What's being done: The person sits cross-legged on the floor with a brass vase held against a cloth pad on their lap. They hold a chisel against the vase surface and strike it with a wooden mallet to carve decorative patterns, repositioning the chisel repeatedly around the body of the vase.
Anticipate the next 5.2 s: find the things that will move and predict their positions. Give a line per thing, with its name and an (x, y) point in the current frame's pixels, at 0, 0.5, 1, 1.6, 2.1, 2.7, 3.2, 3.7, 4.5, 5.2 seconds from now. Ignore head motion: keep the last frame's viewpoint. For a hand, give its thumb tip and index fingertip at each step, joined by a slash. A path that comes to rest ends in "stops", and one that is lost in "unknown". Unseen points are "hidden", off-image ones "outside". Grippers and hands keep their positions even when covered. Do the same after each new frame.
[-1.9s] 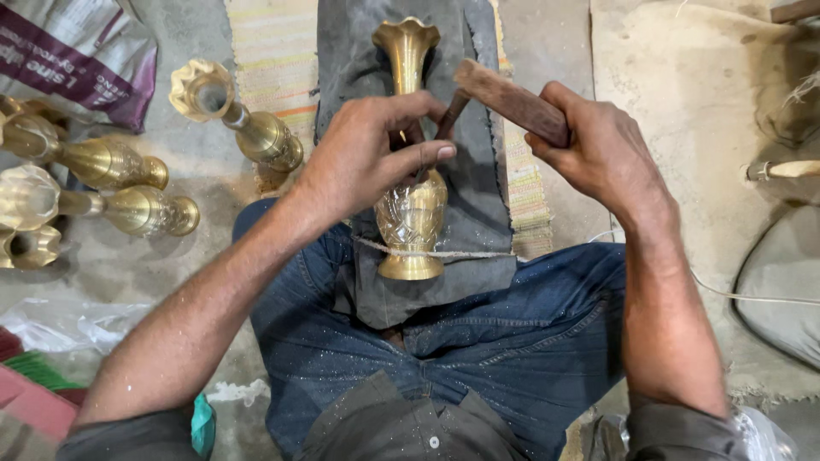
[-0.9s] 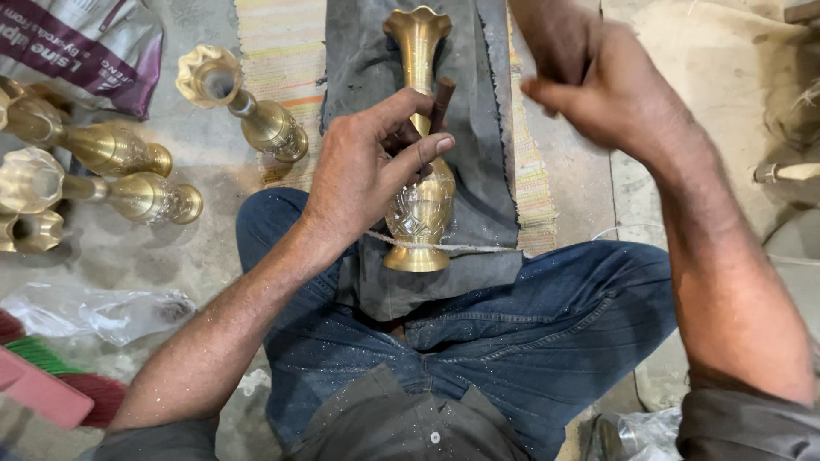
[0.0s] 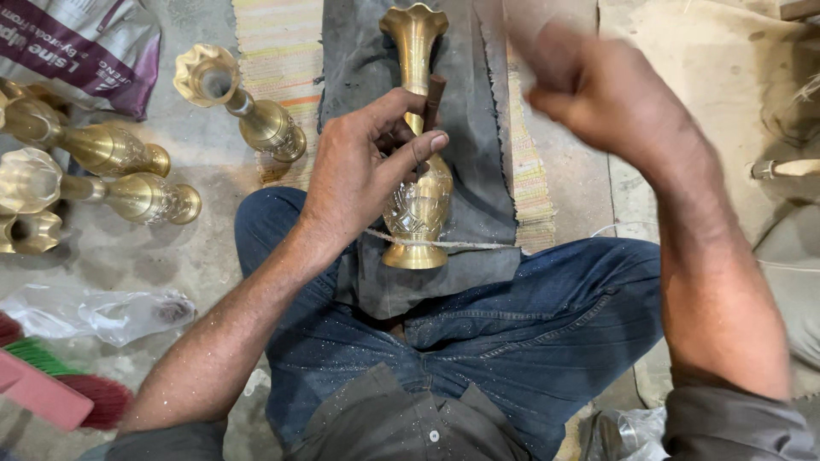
dark metal chisel: (430, 118) (427, 123) (427, 133) (428, 142) (427, 145) (427, 147) (426, 151) (430, 160) (434, 162) (435, 183)
wooden mallet stick: (548, 49) (525, 81) (544, 49) (526, 87) (552, 64) (536, 79) (524, 89) (531, 116) (518, 118) (536, 149)
left hand: (439, 141)/(433, 118) (438, 145)/(425, 118) (434, 158)/(422, 123) (437, 171)/(428, 133) (436, 172)/(427, 132) (434, 173)/(425, 137) (434, 177)/(425, 145) (435, 185)/(430, 151) (438, 192)/(434, 158) (435, 200)/(438, 167)
right hand: (534, 98)/(551, 75) (533, 93)/(549, 66) (530, 96)/(546, 65) (542, 108)/(557, 82) (535, 108)/(564, 98) (533, 115)/(546, 90) (537, 118)/(548, 94) (530, 113)/(556, 96) (538, 138)/(548, 115) (538, 146)/(558, 129)

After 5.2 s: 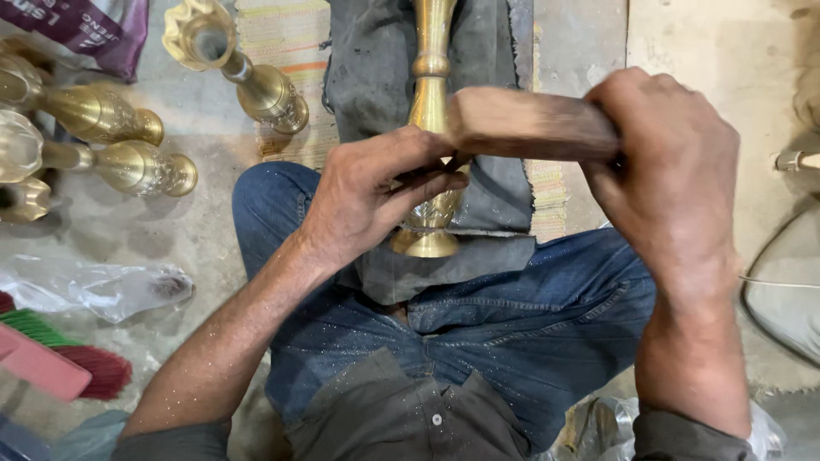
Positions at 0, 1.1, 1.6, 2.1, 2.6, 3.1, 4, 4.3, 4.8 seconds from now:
dark metal chisel: (454, 164) (381, 168) (378, 169) (384, 165) (401, 176) (406, 174) (417, 179) hidden hidden
wooden mallet stick: (570, 131) (499, 118) (449, 88) (458, 90) (508, 122) (519, 123) (560, 125) (573, 161) (580, 173)
left hand: (453, 183)/(458, 146) (396, 172)/(377, 146) (399, 177)/(381, 159) (409, 175)/(387, 172) (424, 178)/(398, 169) (426, 177)/(401, 173) (439, 185)/(415, 179) (442, 188)/(421, 184) (443, 191)/(418, 175)
right hand: (572, 126)/(598, 108) (569, 107)/(541, 95) (539, 85)/(481, 54) (540, 88)/(508, 60) (588, 103)/(558, 76) (589, 136)/(595, 105) (606, 153)/(645, 136) (619, 160)/(648, 145) (641, 177)/(655, 167)

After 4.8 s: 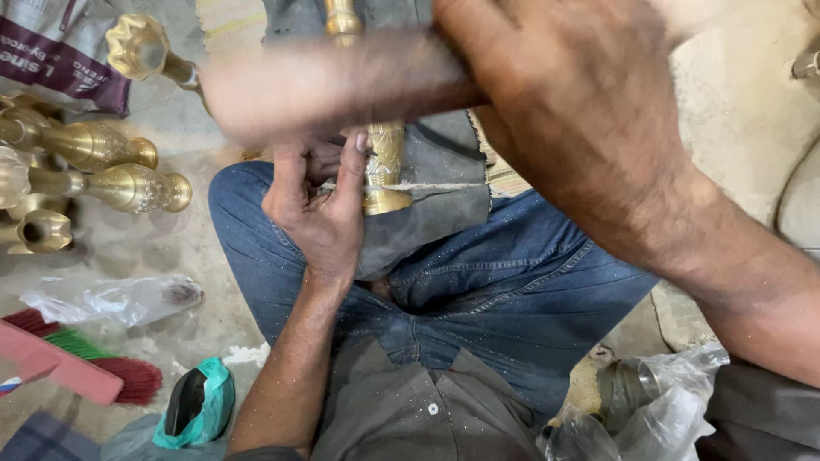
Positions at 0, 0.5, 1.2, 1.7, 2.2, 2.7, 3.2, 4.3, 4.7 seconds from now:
dark metal chisel: hidden hidden (298, 128) (259, 55) (304, 126) (322, 128) (325, 123) (331, 137) (332, 138)
wooden mallet stick: (429, 72) (459, 91) (482, 60) (367, 95) (388, 46) (393, 37) (408, 25) (420, 34) (436, 74)
engraved brass vase: (382, 141) (382, 141) (382, 141) (340, 119) (345, 79) stops
left hand: (354, 140)/(324, 126) (368, 151)/(338, 133) (319, 124)/(297, 116) (257, 44)/(264, 38) (332, 140)/(297, 104) (343, 139)/(310, 106) (344, 134)/(310, 96) (356, 148)/(322, 125) (351, 151)/(321, 134)
right hand: (496, 63)/(498, 45) (515, 53)/(506, 39) (455, 73)/(469, 47) (345, 151)/(395, 92) (399, 63)/(401, 17) (451, 24)/outside (448, 19)/outside (493, 57)/(474, 42) (509, 65)/(489, 55)

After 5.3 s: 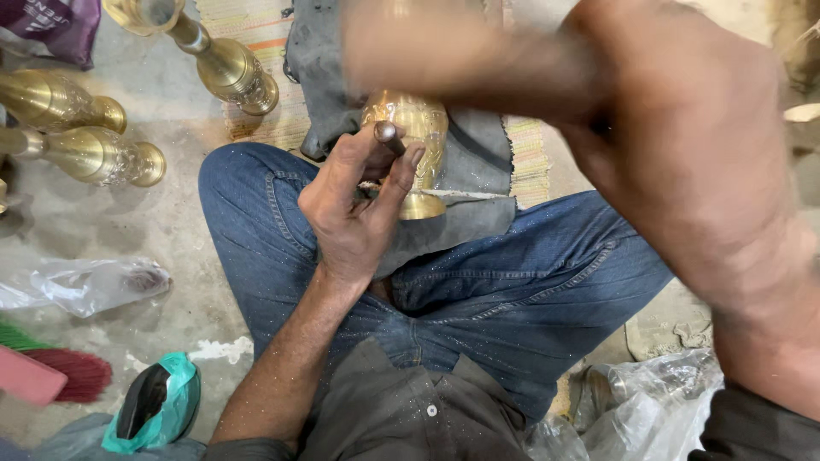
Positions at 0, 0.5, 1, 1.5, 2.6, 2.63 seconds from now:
dark metal chisel: (391, 140) (376, 112) (360, 82) (342, 49) (351, 81) (351, 80)
wooden mallet stick: (545, 74) (547, 107) (570, 114) outside outside outside
left hand: (412, 151)/(389, 138) (419, 156)/(393, 144) (418, 168)/(394, 144) (368, 54)/(350, 39) (378, 77)/(347, 77) (378, 77)/(348, 78)
right hand: (592, 78)/(580, 63) (605, 107)/(602, 89) (614, 99)/(613, 80) outside outside outside

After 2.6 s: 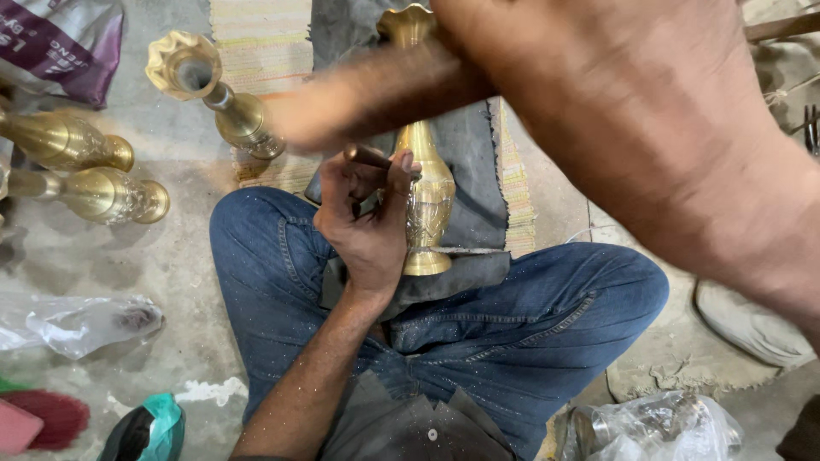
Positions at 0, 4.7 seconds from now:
dark metal chisel: (379, 160) (460, 124)
left hand: (402, 159)/(376, 159) (469, 144)/(454, 122)

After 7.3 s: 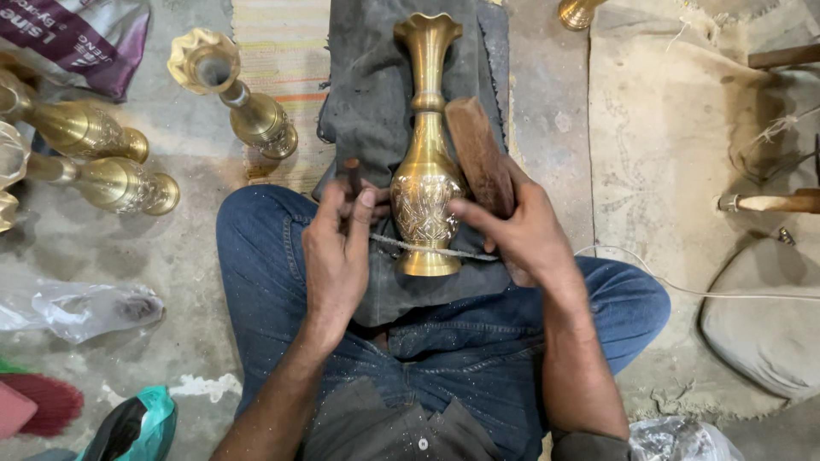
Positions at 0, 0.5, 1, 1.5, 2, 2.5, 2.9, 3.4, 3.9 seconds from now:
dark metal chisel: (354, 182) (355, 181) (353, 175) (360, 179) (387, 178) (473, 121) (474, 126) (490, 139) (502, 153)
wooden mallet stick: (489, 182) (492, 186) (496, 183) (491, 193) (492, 188) (538, 155) (556, 153) (627, 139) (617, 171)
left hand: (370, 192)/(369, 184) (372, 190)/(370, 183) (370, 189)/(368, 181) (376, 192)/(370, 183) (394, 191)/(386, 177) (474, 145)/(478, 117) (476, 146)/(482, 122) (490, 160)/(500, 134) (492, 178)/(506, 158)
right hand: (455, 209)/(476, 165) (463, 206)/(470, 181) (466, 208)/(476, 167) (465, 210)/(464, 190) (468, 211)/(471, 177) (524, 190)/(542, 150) (536, 180)/(561, 148) (571, 156)/(588, 164) (582, 176)/(597, 172)

